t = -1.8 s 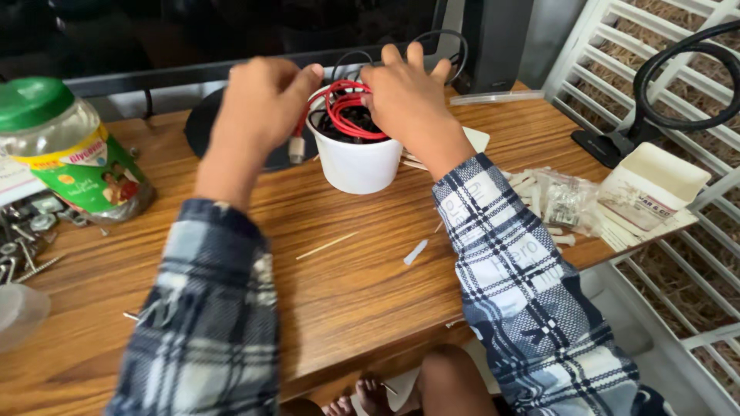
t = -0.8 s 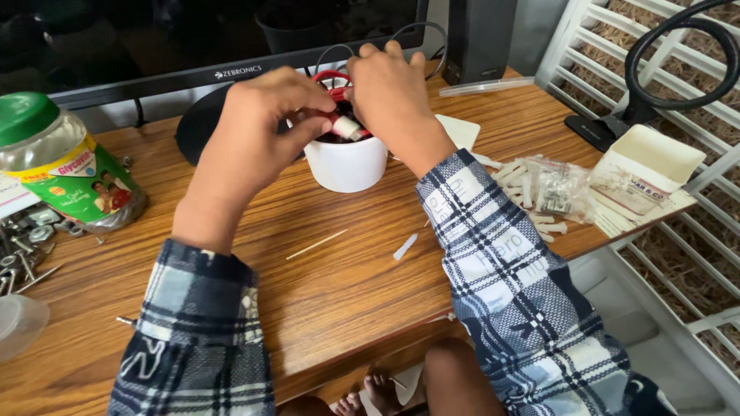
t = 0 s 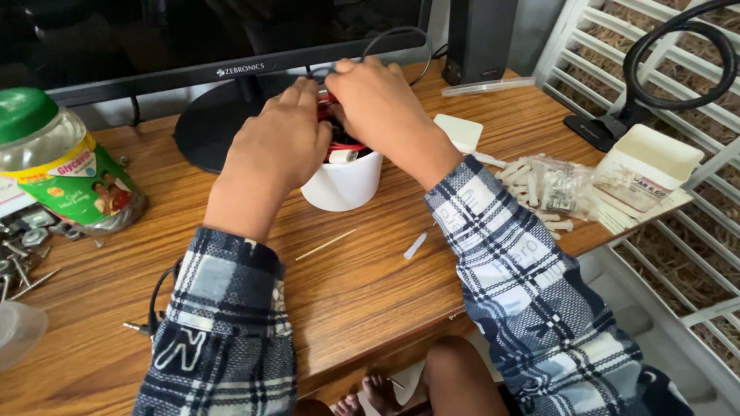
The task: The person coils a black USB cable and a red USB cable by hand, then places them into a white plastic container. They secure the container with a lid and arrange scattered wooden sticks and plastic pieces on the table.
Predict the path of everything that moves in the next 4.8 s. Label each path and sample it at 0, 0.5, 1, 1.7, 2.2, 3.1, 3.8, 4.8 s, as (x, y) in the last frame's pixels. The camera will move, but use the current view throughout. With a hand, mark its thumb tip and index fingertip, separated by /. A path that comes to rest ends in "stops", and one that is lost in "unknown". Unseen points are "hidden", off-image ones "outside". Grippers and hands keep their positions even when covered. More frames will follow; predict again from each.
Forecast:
red USB cable: (335, 125) (351, 127) (343, 120) (360, 143) (314, 137) (319, 139) (295, 153) (297, 155)
white plastic container: (342, 176) (342, 176) (336, 177) (345, 183) (329, 187) (332, 186) (328, 190) (323, 193)
black USB cable: (341, 129) (347, 128) (336, 115) (349, 134) (327, 130) (324, 134) (306, 145) (303, 147)
small coiled black cable: hidden hidden hidden hidden hidden hidden (177, 342) (32, 402)
left hand: (325, 125)/(307, 83) (331, 133)/(313, 91) (333, 142)/(302, 76) (337, 143)/(330, 114) (304, 115)/(321, 113) (305, 116)/(314, 102) (245, 358)/(169, 248) (83, 393)/(19, 348)

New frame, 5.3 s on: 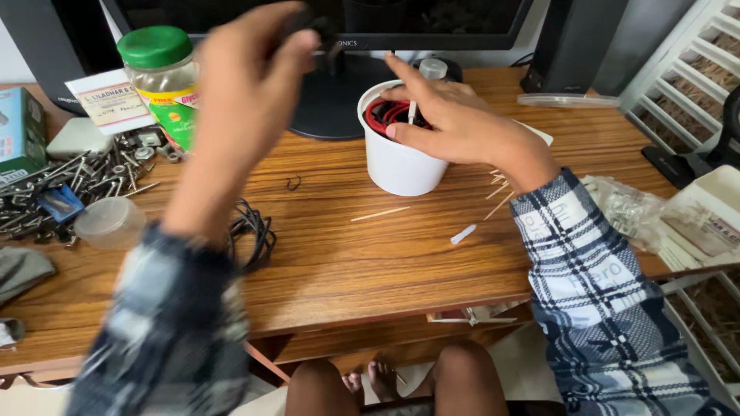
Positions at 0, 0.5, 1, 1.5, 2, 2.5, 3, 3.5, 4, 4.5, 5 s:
red USB cable: (387, 116) (413, 119) (405, 144) (394, 142) (384, 132) (392, 130) (398, 128) (404, 127) (424, 126) (396, 153) (396, 153)
white plastic container: (406, 154) (406, 154) (402, 168) (406, 171) (405, 165) (404, 169) (412, 171) (398, 149) (418, 153) (400, 173) (400, 173)
clear round plastic lid: (568, 101) (568, 101) (568, 101) (568, 101) (568, 101) (568, 101) (568, 101) (481, 95) (400, 91) (394, 120) (383, 132)
small coiled black cable: (310, 35) (408, 112) (406, 118) (397, 124) (395, 122) hidden hidden hidden hidden hidden hidden
coiled black audio cable: (250, 235) (250, 235) (250, 235) (258, 223) (265, 212) (412, 88) (395, 108) (383, 122) (387, 119) (381, 120) hidden
left hand: (312, 44)/(303, 17) (383, 122)/(381, 91) (386, 127)/(382, 100) (366, 152)/(364, 118) (292, 213)/(266, 178) (442, 94)/(412, 45) (430, 138)/(417, 126) (411, 183)/(381, 99) (443, 177)/(406, 111) (325, 122)/(332, 112) (335, 138)/(337, 106)
right hand: (394, 136)/(393, 60) (396, 142)/(396, 63) (398, 121)/(381, 84) (389, 129)/(373, 92) (389, 135)/(382, 101) (404, 180)/(401, 132) (415, 101)/(404, 55) (446, 96)/(436, 82) (478, 73)/(475, 90) (428, 101)/(413, 82) (379, 116)/(372, 98)

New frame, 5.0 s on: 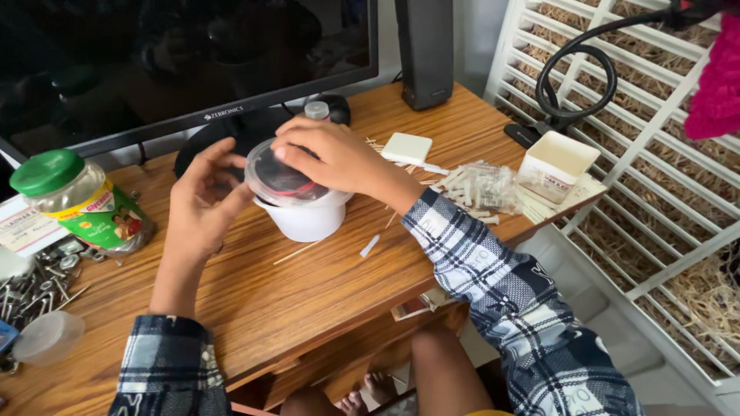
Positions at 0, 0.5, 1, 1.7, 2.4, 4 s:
white plastic container: (305, 208) (305, 208) (305, 208) (313, 209) (323, 215) (332, 219)
clear round plastic lid: (295, 171) (310, 169) (304, 175) (301, 173) (311, 179) (319, 180)
left hand: (251, 190)/(244, 161) (260, 203)/(243, 154) (208, 150)/(212, 146) (260, 143)/(286, 138) (284, 159)/(285, 142) (313, 229)/(259, 134)
right hand: (284, 161)/(274, 146) (295, 204)/(265, 155) (303, 215)/(262, 158) (291, 196)/(264, 141) (300, 202)/(259, 151) (305, 214)/(271, 154)

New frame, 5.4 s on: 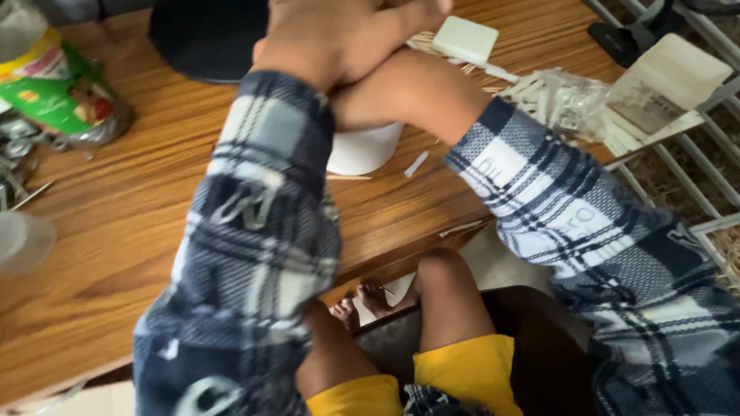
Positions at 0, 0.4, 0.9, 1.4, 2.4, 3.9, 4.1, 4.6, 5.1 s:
white plastic container: (363, 144) (361, 158) (349, 135) (350, 124) (347, 134) (324, 127) (325, 114) (314, 119) (340, 130)
clear round plastic lid: hidden hidden (338, 80) (344, 62) (343, 81) (317, 77) (313, 60) (304, 65) (329, 75)
left hand: (405, 15)/outside (429, 33)/outside (297, 85)/(284, 44) (319, 93)/(323, 43) (317, 106)/(299, 51) (263, 34)/(270, 32) (260, 9)/(274, 27) (259, 20)/(276, 17) (299, 35)/(333, 18)
right hand: (294, 124)/(285, 94) (299, 143)/(292, 99) (281, 78)/(272, 6) outside outside outside outside outside outside

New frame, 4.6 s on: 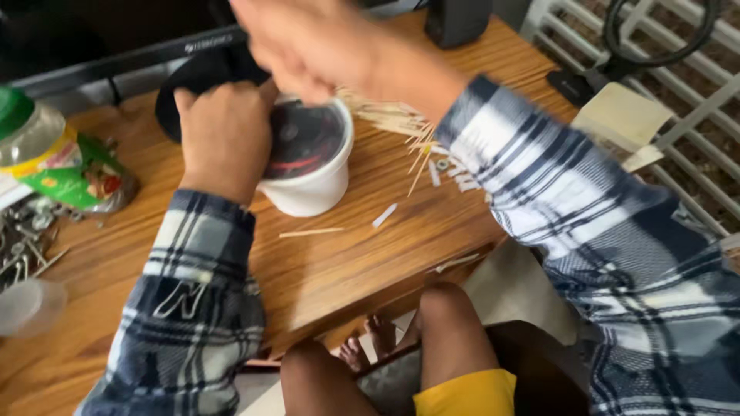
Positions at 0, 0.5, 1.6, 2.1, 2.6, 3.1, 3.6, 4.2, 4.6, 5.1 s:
red USB cable: (301, 153) (301, 153) (301, 153) (301, 153) (300, 135) (299, 120) (283, 114) (270, 122) (260, 128) (236, 141)
white plastic container: (305, 176) (327, 184) (317, 180) (320, 182) (322, 172) (315, 164) (314, 161) (307, 159) (308, 161) (292, 161)
clear round plastic lid: (295, 133) (315, 141) (307, 138) (314, 135) (304, 120) (304, 122) (300, 118) (290, 119) (291, 120) (278, 123)
left hand: (257, 102)/(271, 98) (289, 112)/(316, 97) (307, 127)/(288, 131) (310, 136)/(301, 127) (296, 134)/(307, 107) (283, 130)/(310, 109) (284, 129)/(300, 101) (274, 128)/(287, 103) (270, 124)/(281, 99) (294, 161)/(287, 119)
right hand: (275, 38)/(317, 79) (329, 13)/(359, 58) outside/(331, 55) (289, 16)/(348, 48) (316, 18)/(346, 83) (316, 61)/(352, 104) (294, 59)/(333, 112) (269, 28)/(318, 76) (333, 71)/(363, 93) (319, 127)/(337, 128)

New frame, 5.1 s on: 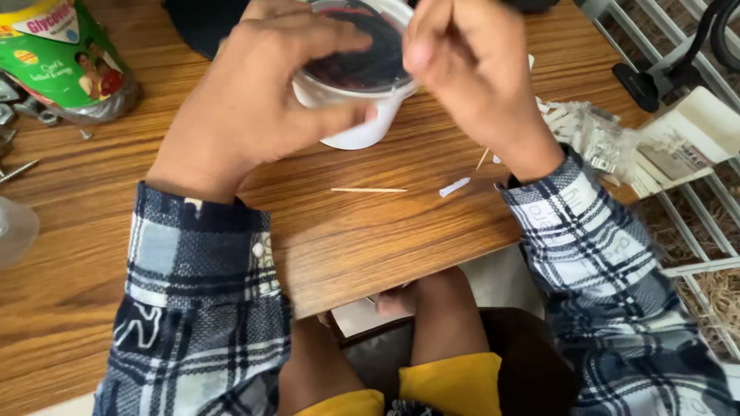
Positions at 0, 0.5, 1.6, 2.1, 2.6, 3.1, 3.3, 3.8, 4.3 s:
red USB cable: (356, 46) (373, 29) hidden (363, 21) hidden hidden hidden (347, 29) (357, 21)
white plastic container: (358, 104) (371, 104) (379, 106) (376, 105) (372, 110) (374, 110) (377, 115) (366, 84) (369, 84)
clear round plastic lid: (354, 46) (362, 40) (378, 50) (367, 25) (356, 32) (367, 53) (377, 55) (356, 39) (355, 35)
left hand: (361, 104)/(364, 43) (374, 104)/(364, 62) (371, 84)/(359, 67) (393, 66)/(365, 58) (387, 73)/(362, 68) (393, 111)/(372, 70) (388, 107)/(374, 71) (370, 93)/(397, 60) (378, 83)/(389, 57)
right hand: (416, 62)/(427, 71) (415, 87)/(408, 61) (409, 79)/(409, 53) (408, 84)/(411, 62) (411, 98)/(390, 78) (431, 102)/(408, 87) (435, 107)/(421, 96) (410, 87)/(409, 56) (413, 99)/(414, 68)

